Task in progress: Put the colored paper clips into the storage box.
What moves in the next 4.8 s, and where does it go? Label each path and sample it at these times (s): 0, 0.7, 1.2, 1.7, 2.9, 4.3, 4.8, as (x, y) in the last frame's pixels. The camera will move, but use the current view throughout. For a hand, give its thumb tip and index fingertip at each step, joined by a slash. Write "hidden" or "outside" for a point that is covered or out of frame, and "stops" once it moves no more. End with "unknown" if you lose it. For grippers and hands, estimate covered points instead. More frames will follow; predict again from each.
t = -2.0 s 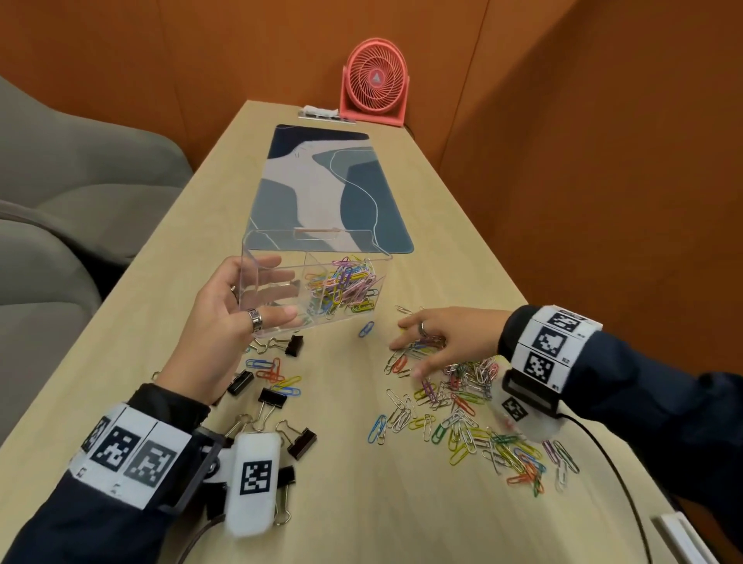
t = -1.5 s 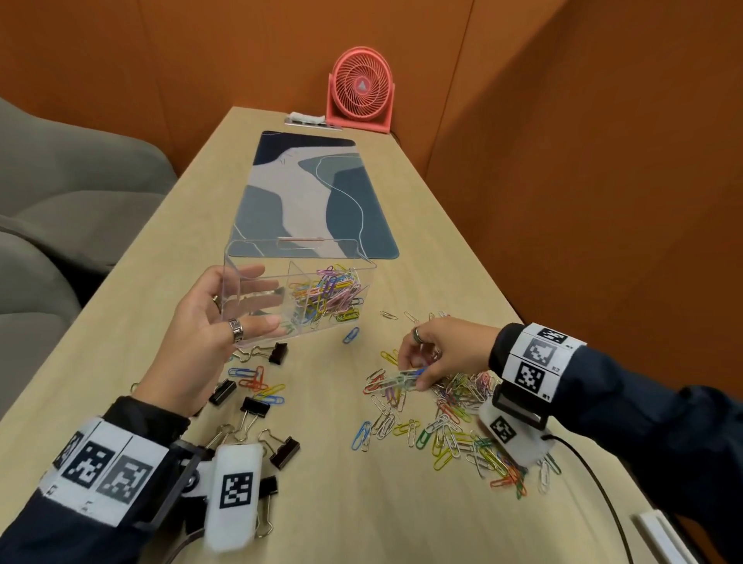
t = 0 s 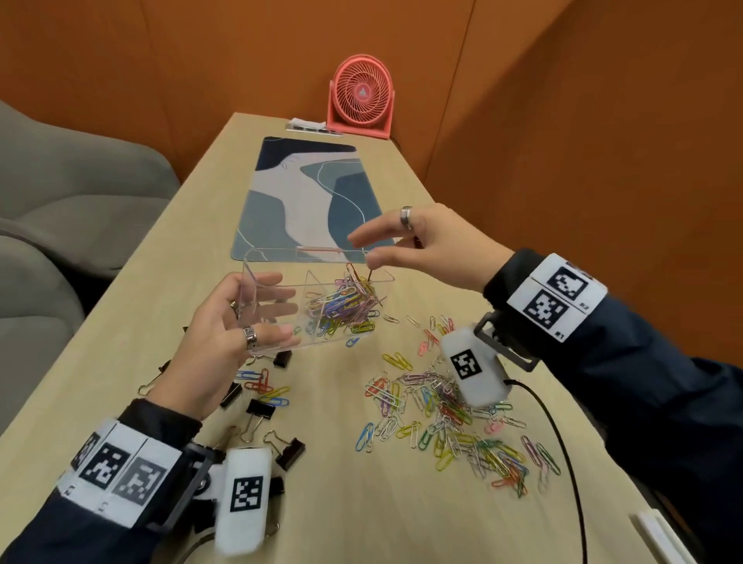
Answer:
clear plastic storage box: (315, 299) (322, 283) (340, 284) (341, 292) (349, 301) stops
bunch of colored paper clips: hidden hidden (460, 391) (453, 388) (403, 244) hidden hidden
left hand: (290, 337)/(280, 292) (301, 320)/(290, 273) (325, 327)/(308, 275) (325, 332)/(308, 279) (325, 336)/(320, 287) (332, 341)/(318, 293) (326, 337)/(315, 290)
right hand: (366, 254)/(352, 238) (459, 417)/(485, 440) (442, 381)/(439, 349) (446, 408)/(440, 380) (387, 263)/(385, 253) (387, 261)/(391, 291) (384, 294)/(377, 291)

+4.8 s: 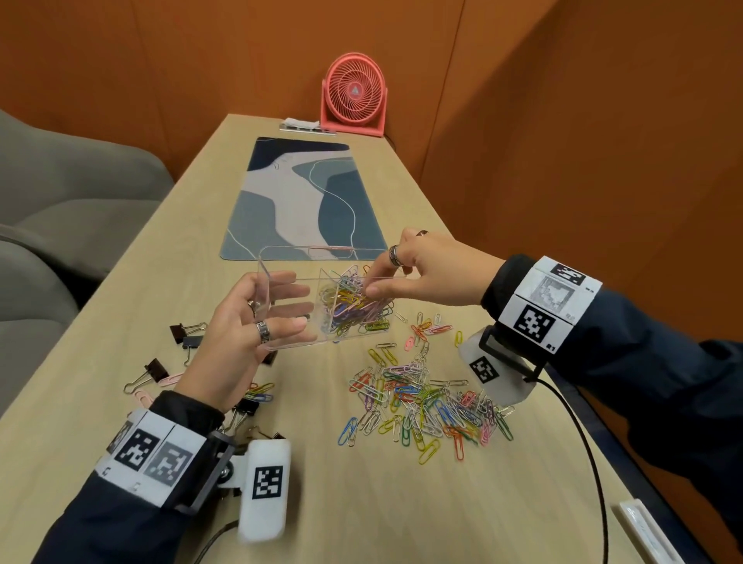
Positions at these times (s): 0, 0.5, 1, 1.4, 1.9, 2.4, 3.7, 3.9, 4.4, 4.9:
clear plastic storage box: (326, 297) (330, 296) (331, 297) (334, 296) (337, 298) (336, 297) (341, 299) (338, 298) (311, 283) (308, 281)
left hand: (304, 332)/(296, 287) (304, 330)/(302, 282) (307, 336)/(300, 287) (311, 335)/(306, 282) (306, 328)/(306, 282) (306, 328)/(306, 281) (311, 331)/(309, 285) (309, 330)/(307, 284) (285, 315)/(278, 278) (283, 312)/(275, 274)
right hand: (363, 289)/(358, 287) (389, 300)/(374, 299) (380, 309)/(364, 299) (386, 305)/(364, 270) (378, 315)/(385, 284) (380, 317)/(378, 307) (391, 301)/(382, 284) (384, 303)/(373, 289) (408, 283)/(409, 291) (382, 310)/(379, 301)

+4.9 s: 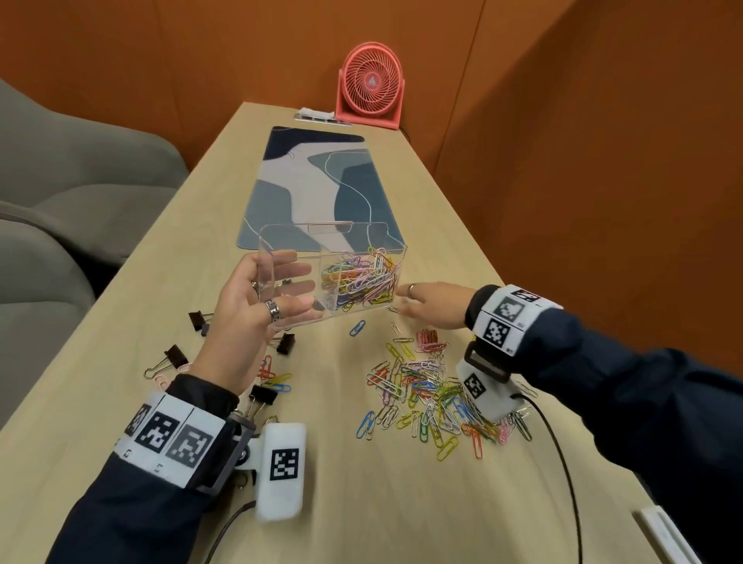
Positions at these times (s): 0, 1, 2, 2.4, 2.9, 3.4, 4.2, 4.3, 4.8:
clear plastic storage box: (331, 273) (333, 276) (338, 279) (338, 280) (354, 286) (353, 284) stops
bunch of colored paper clips: hidden (424, 363) (418, 366) (458, 280) (393, 270) hidden hidden hidden hidden
left hand: (305, 303)/(297, 265) (311, 305)/(300, 265) (313, 310)/(304, 264) (318, 314)/(306, 270) (322, 318)/(320, 272) (321, 317)/(322, 266) (318, 313)/(313, 264) (319, 314)/(314, 265) (325, 319)/(315, 270)
right hand: (400, 305)/(396, 295) (439, 313)/(430, 307) (413, 382)/(408, 368) (441, 293)/(434, 280) (387, 266)/(374, 246) (393, 256)/(391, 268) (439, 416)/(454, 442) (438, 389)/(452, 416) (460, 367)/(475, 370)

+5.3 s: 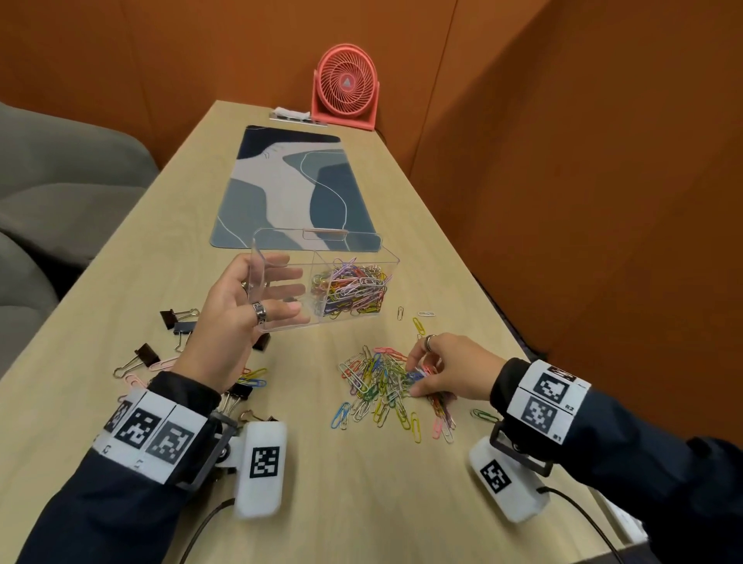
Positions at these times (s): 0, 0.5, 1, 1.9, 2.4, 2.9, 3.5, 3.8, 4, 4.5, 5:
bunch of colored paper clips: (423, 373) (426, 357) (431, 240) (366, 272) hidden hidden hidden hidden hidden hidden hidden
left hand: (293, 311)/(290, 265) (292, 310)/(289, 265) (296, 312)/(293, 271) (296, 314)/(297, 270) (304, 318)/(301, 270) (300, 318)/(303, 269) (301, 318)/(304, 271) (303, 320)/(300, 273) stops
right hand: (405, 389)/(405, 368) (406, 373)/(412, 361) (414, 248)/(416, 237) (355, 240)/(346, 228) (369, 276)/(370, 287) (369, 240)/(359, 274) (404, 235)/(390, 266) (449, 349)/(456, 358) (494, 429)/(488, 409) (406, 390)/(398, 334) (381, 429)/(347, 362)

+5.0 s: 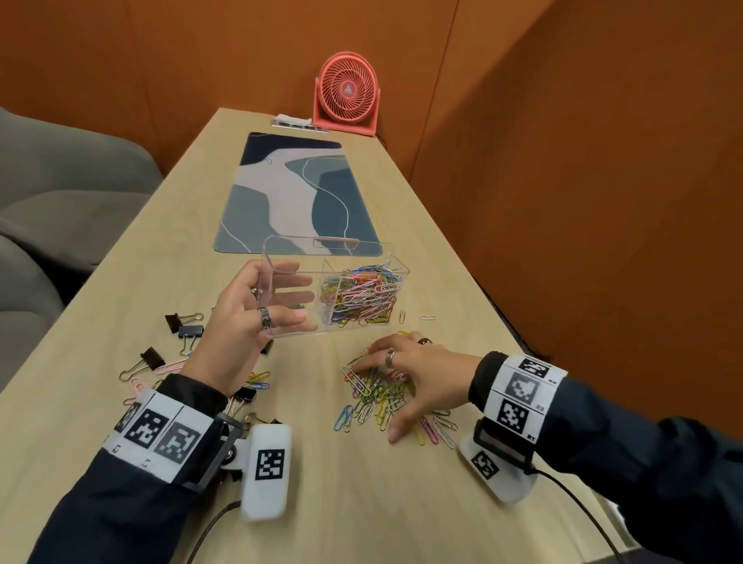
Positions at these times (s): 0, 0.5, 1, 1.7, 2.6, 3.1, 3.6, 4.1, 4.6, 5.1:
clear plastic storage box: (333, 286) (334, 287) (331, 286) (336, 289) (320, 277) (322, 281) stops
bunch of colored paper clips: (383, 383) (390, 381) (405, 349) (367, 250) hidden hidden hidden hidden hidden hidden
bunch of colored paper clips: hidden hidden hidden hidden (424, 410) (424, 410) (429, 401) (421, 380) (418, 253) (365, 259)
left hand: (304, 323)/(299, 276) (303, 322)/(301, 276) (299, 319)/(298, 273) (300, 324)/(303, 278) (290, 310)/(287, 268) (297, 314)/(291, 268) stops
right hand: (384, 432)/(350, 365) (382, 396)/(378, 381) (395, 365)/(390, 358) (354, 259)/(351, 252) (397, 290)/(398, 315) (412, 371)/(419, 378) (417, 430)/(406, 386) (406, 393)/(416, 388) (403, 271)/(407, 264) (357, 254)/(351, 246)

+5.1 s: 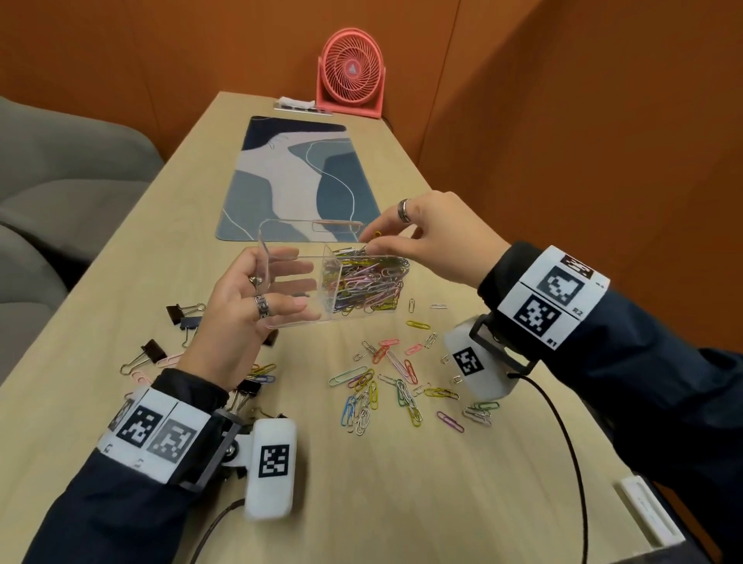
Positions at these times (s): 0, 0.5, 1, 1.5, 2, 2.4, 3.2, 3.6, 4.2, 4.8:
clear plastic storage box: (332, 273) (310, 259) (315, 264) (316, 264) (319, 265) (318, 265) (321, 269) (337, 278) (336, 275) (332, 271)
bunch of colored paper clips: hidden hidden hidden (397, 369) (402, 369) (393, 379) (432, 290) (393, 211) (365, 254) hidden
left hand: (299, 308)/(299, 256) (282, 291)/(277, 245) (288, 294)/(281, 254) (288, 295)/(283, 252) (290, 296)/(285, 251) (290, 296)/(285, 252) (293, 301)/(289, 253) (302, 310)/(304, 260) (301, 310)/(304, 257) (298, 305)/(298, 253)
right hand: (364, 240)/(358, 231) (362, 407)/(328, 371) (397, 457)/(353, 417) (407, 306)/(421, 296) (383, 383)/(374, 335) (388, 402)/(375, 379) (413, 297)/(410, 291) (375, 222)/(372, 213) (374, 248)/(363, 246) (424, 394)/(412, 394)

